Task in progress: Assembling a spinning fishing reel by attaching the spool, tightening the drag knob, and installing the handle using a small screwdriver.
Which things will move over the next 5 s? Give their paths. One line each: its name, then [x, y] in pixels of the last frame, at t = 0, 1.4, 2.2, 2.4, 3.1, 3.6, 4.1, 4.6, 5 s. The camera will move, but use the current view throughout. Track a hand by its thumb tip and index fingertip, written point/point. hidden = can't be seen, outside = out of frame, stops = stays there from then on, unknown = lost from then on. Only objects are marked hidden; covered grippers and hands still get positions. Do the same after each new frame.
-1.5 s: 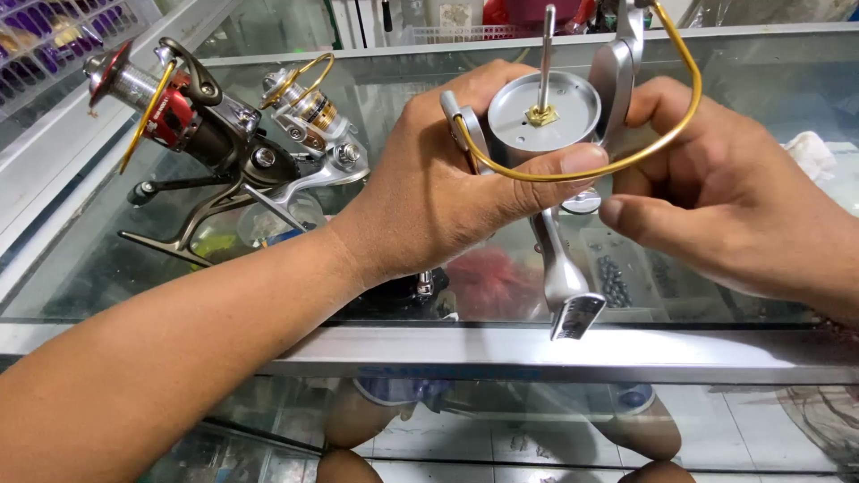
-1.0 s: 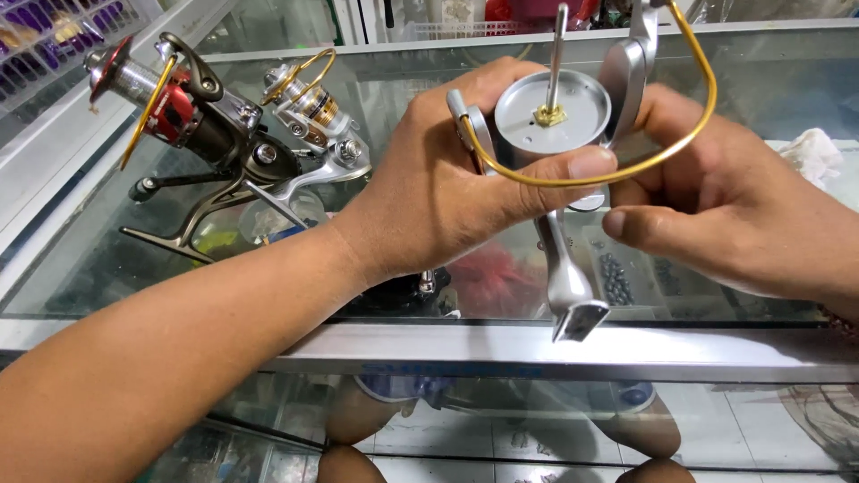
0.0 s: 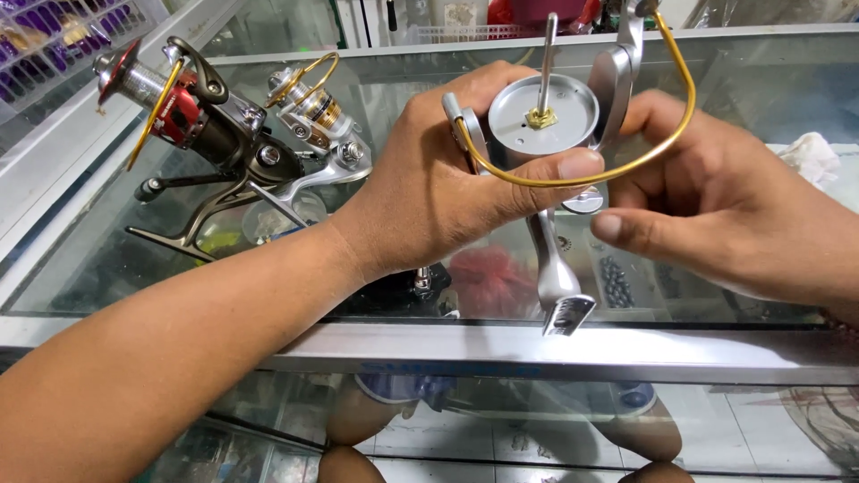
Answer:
silver spinning reel with gold bail: [544, 148] [546, 152] [549, 151] [552, 152] [558, 170] [545, 180] [531, 176] [519, 159] [522, 156]
small toothed metal washer: hidden hidden hidden hidden hidden [560, 245] [560, 245] [564, 244] [595, 259]
left hand: [589, 168]/[560, 132] [593, 176]/[561, 133] [596, 174]/[568, 130] [600, 175]/[570, 129] [604, 203]/[582, 142] [581, 223]/[566, 176] [559, 212]/[545, 164] [544, 199]/[529, 145] [545, 198]/[537, 142]
right hand: [597, 227]/[611, 174] [589, 230]/[584, 242] [585, 223]/[575, 194] [584, 222]/[556, 161] [590, 215]/[564, 191] [598, 237]/[571, 192] [582, 242]/[558, 226] [579, 248]/[559, 237] [606, 264]/[595, 255]

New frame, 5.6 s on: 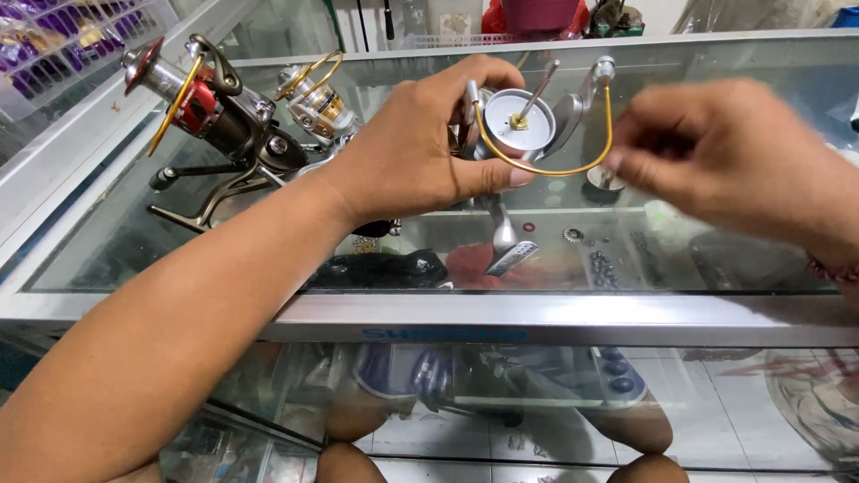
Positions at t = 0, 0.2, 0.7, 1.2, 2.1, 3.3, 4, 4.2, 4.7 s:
silver spinning reel with gold bail: [514, 145] [521, 147] [523, 148] [532, 157] [533, 159] stops
left hand: [527, 181]/[518, 100] [526, 181]/[511, 96] [472, 163]/[466, 73] [622, 282]/[620, 282] [620, 259]/[628, 268] [628, 270]/[628, 288] [611, 260]/[603, 284] [612, 268]/[596, 286] [635, 280]/[644, 282]
right hand: [610, 171]/[620, 174] [608, 165]/[591, 57] [581, 150]/[597, 116] [583, 158]/[609, 123] [581, 164]/[614, 131] [583, 172]/[611, 139] [586, 175]/[610, 141] [585, 175]/[609, 140] [584, 178]/[609, 148]

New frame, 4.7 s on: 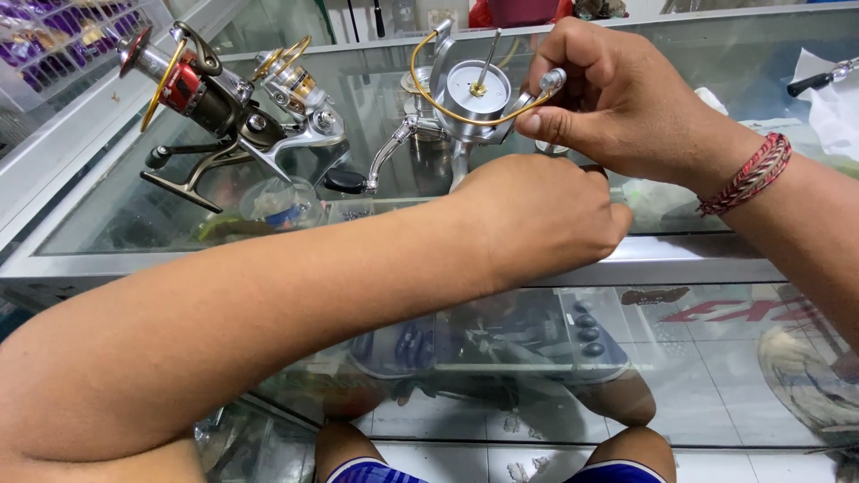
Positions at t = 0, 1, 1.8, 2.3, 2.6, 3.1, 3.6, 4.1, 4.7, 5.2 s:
left hand: [572, 219]/[582, 223] [561, 210]/[561, 228] unknown

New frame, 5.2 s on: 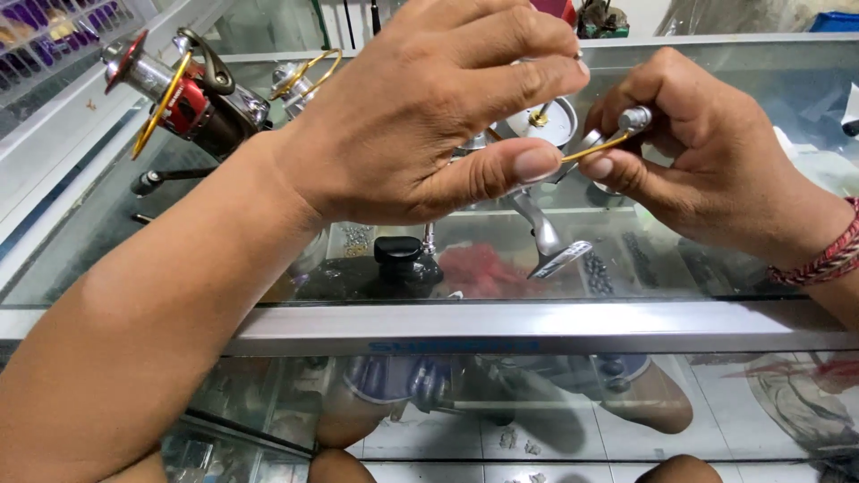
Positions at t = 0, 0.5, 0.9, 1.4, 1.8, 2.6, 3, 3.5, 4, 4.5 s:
silver spinning reel with gold bail: [534, 142] [540, 146] [531, 152] [523, 141] [527, 134] [523, 137] [515, 135] [517, 138] [507, 135] [501, 156]
small toothed metal washer: hidden hidden hidden hidden hidden hidden [522, 92] [526, 100] [510, 91] [507, 116]
left hand: [543, 165]/[579, 86] [554, 199]/[561, 124] [548, 175]/[548, 116] [547, 164]/[548, 108] [545, 162]/[544, 108] [542, 162]/[537, 107] [534, 155]/[516, 21] [515, 182]/[494, 96] [525, 191]/[507, 112] [515, 220]/[515, 122]
right hand: [591, 164]/[608, 127] [592, 173]/[606, 130] [572, 196]/[573, 164] [537, 184]/[547, 159] [529, 163]/[515, 169] [530, 169]/[520, 159] [529, 169]/[528, 148] [538, 179]/[529, 151] [538, 171]/[547, 153] [535, 211]/[524, 183]

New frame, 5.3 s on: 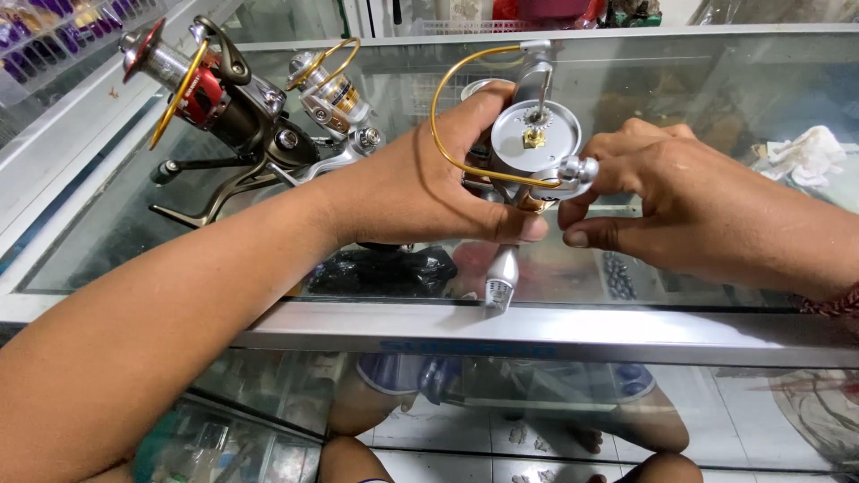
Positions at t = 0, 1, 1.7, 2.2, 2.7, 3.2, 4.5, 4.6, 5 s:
small toothed metal washer: [538, 118] [539, 120] [533, 119] [533, 117] [532, 116] [535, 117] hidden hidden [609, 96]
small dark red washer: hidden [617, 52] [545, 71] [540, 77] [564, 166] [578, 217] stops
left hand: [539, 232]/[547, 109] [539, 243]/[539, 105] [534, 239]/[535, 129] [536, 229]/[533, 120] [544, 229]/[533, 131] [547, 233]/[542, 120] [544, 235]/[538, 124] [544, 237]/[540, 121] [544, 237]/[532, 141]
right hand: [573, 242]/[568, 233] [621, 50]/[612, 31] [546, 83]/[549, 55] [530, 88]/[533, 74] [610, 101]/[587, 88] [584, 223]/[589, 202] [609, 26]/[613, 55] [616, 40]/[600, 46] [623, 98]/[584, 93]

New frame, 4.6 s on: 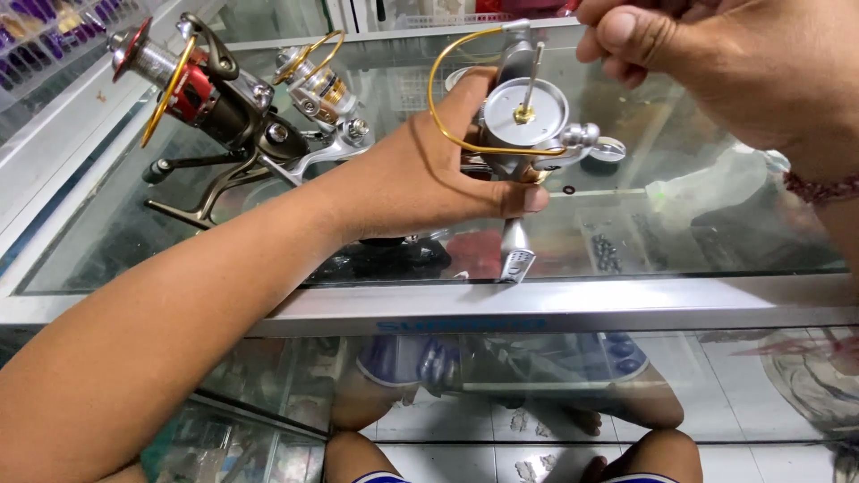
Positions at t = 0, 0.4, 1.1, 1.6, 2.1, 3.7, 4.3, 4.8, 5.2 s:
small toothed metal washer: hidden [599, 72] [585, 62] [582, 16] [541, 48] [527, 95] stops
small dark red washer: [569, 189] [569, 189] [569, 189] [569, 189] [569, 189] hidden hidden [598, 12] [552, 48]
left hand: [545, 203]/[534, 96] [545, 202]/[528, 116] [545, 202]/[532, 111] [544, 201]/[535, 92] [540, 203]/[536, 100] [542, 201]/[529, 114] [542, 201]/[535, 105] [536, 203]/[521, 119] [533, 206]/[525, 106]
right hand: [604, 15]/[588, 23] [612, 73]/[575, 70] [582, 68]/[567, 49] [585, 16]/[576, 17] [551, 67]/[558, 45] [584, 193]/[609, 196] [582, 186]/[603, 194] [600, 12]/outside [558, 46]/[548, 25]

